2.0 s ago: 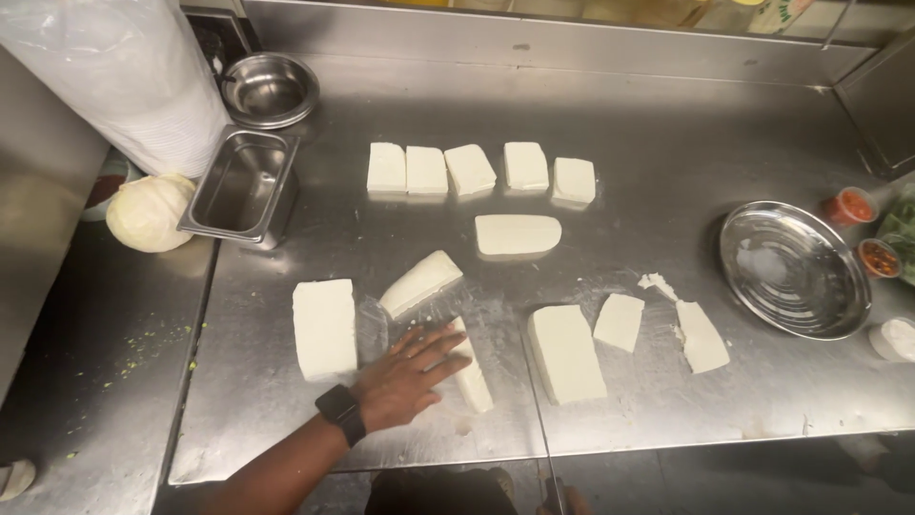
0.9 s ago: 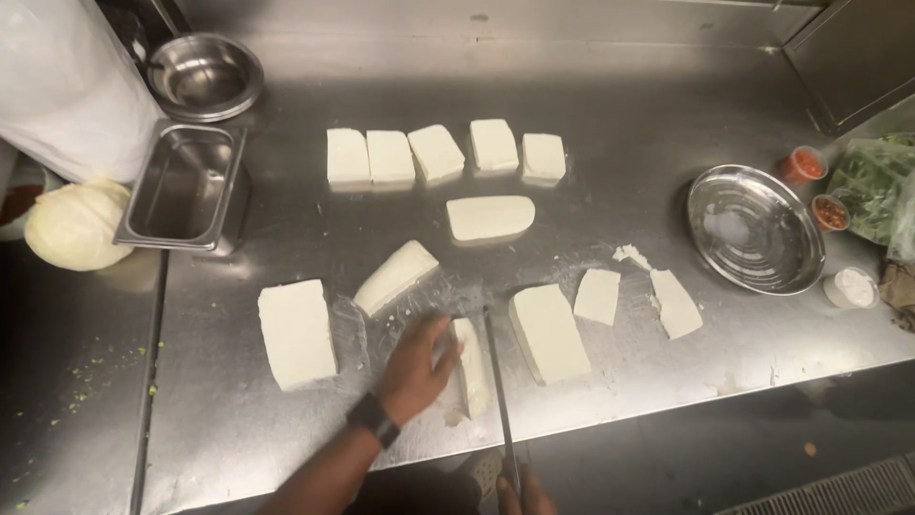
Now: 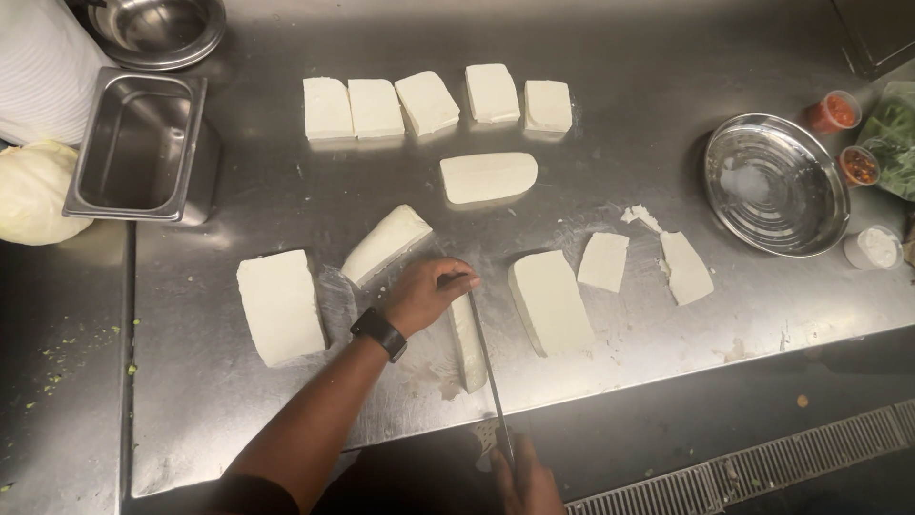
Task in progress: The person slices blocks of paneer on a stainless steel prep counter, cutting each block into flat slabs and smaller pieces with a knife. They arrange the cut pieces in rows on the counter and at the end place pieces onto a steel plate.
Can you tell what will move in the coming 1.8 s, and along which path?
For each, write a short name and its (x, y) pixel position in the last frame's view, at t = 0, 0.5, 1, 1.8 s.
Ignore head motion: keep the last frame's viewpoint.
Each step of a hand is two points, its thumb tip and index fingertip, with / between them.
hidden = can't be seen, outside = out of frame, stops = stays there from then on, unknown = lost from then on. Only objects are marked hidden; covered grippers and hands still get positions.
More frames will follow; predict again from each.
long kitchen knife: (489, 372) (485, 373) (484, 373) (486, 352)
left hand: (477, 282)/(472, 279) (476, 281)/(470, 280) (476, 282)/(465, 280) (482, 337)/(450, 280)

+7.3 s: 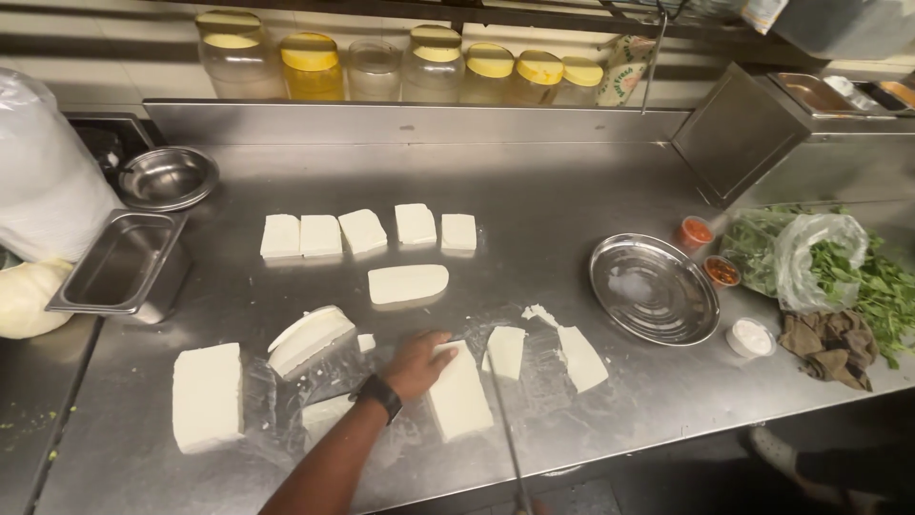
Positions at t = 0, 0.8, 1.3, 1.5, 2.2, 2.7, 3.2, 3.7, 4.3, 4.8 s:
left hand: (453, 352)/(447, 335) (442, 425)/(496, 360) (451, 422)/(495, 350) (470, 340)/(459, 323) (469, 339)/(463, 341) (467, 339)/(462, 341) stops

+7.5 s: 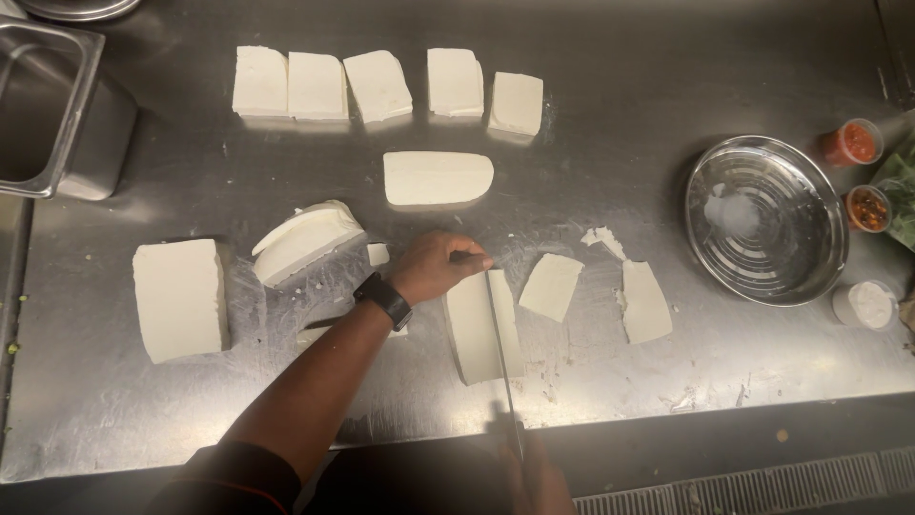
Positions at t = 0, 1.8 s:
right hand: (507, 443)/(511, 409) (490, 463)/(498, 435)

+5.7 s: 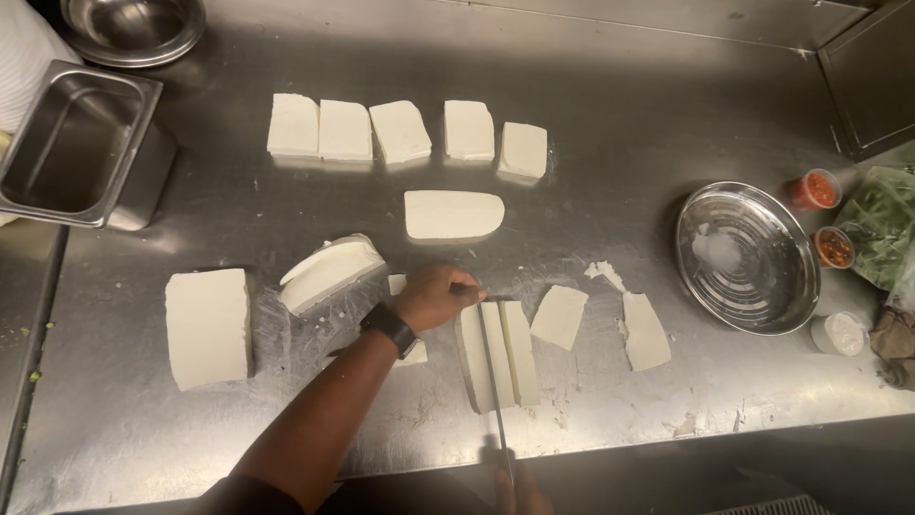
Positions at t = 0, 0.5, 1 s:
left hand: (484, 296)/(475, 293) (482, 296)/(471, 292) (479, 347)/(466, 290)

